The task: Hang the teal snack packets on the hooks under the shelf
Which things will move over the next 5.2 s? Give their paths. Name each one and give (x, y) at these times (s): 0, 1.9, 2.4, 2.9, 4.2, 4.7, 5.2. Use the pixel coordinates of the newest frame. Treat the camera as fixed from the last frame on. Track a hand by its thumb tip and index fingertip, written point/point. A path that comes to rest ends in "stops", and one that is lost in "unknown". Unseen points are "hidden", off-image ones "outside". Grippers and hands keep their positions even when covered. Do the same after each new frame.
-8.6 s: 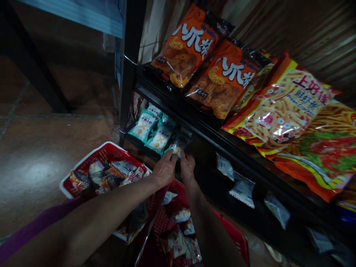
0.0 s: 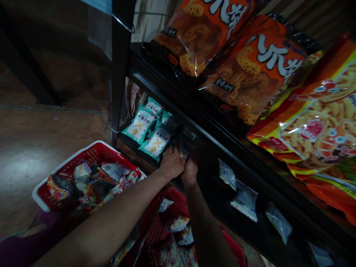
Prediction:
left hand: (183, 158)/(179, 143) (184, 150)/(178, 140) (184, 151)/(180, 141) (183, 170)/(186, 153) unknown

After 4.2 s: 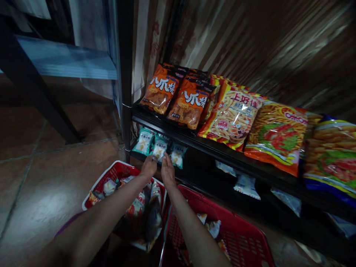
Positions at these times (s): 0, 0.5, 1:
right hand: (165, 157)/(163, 153) (159, 151)/(161, 147) (156, 149)/(159, 146)

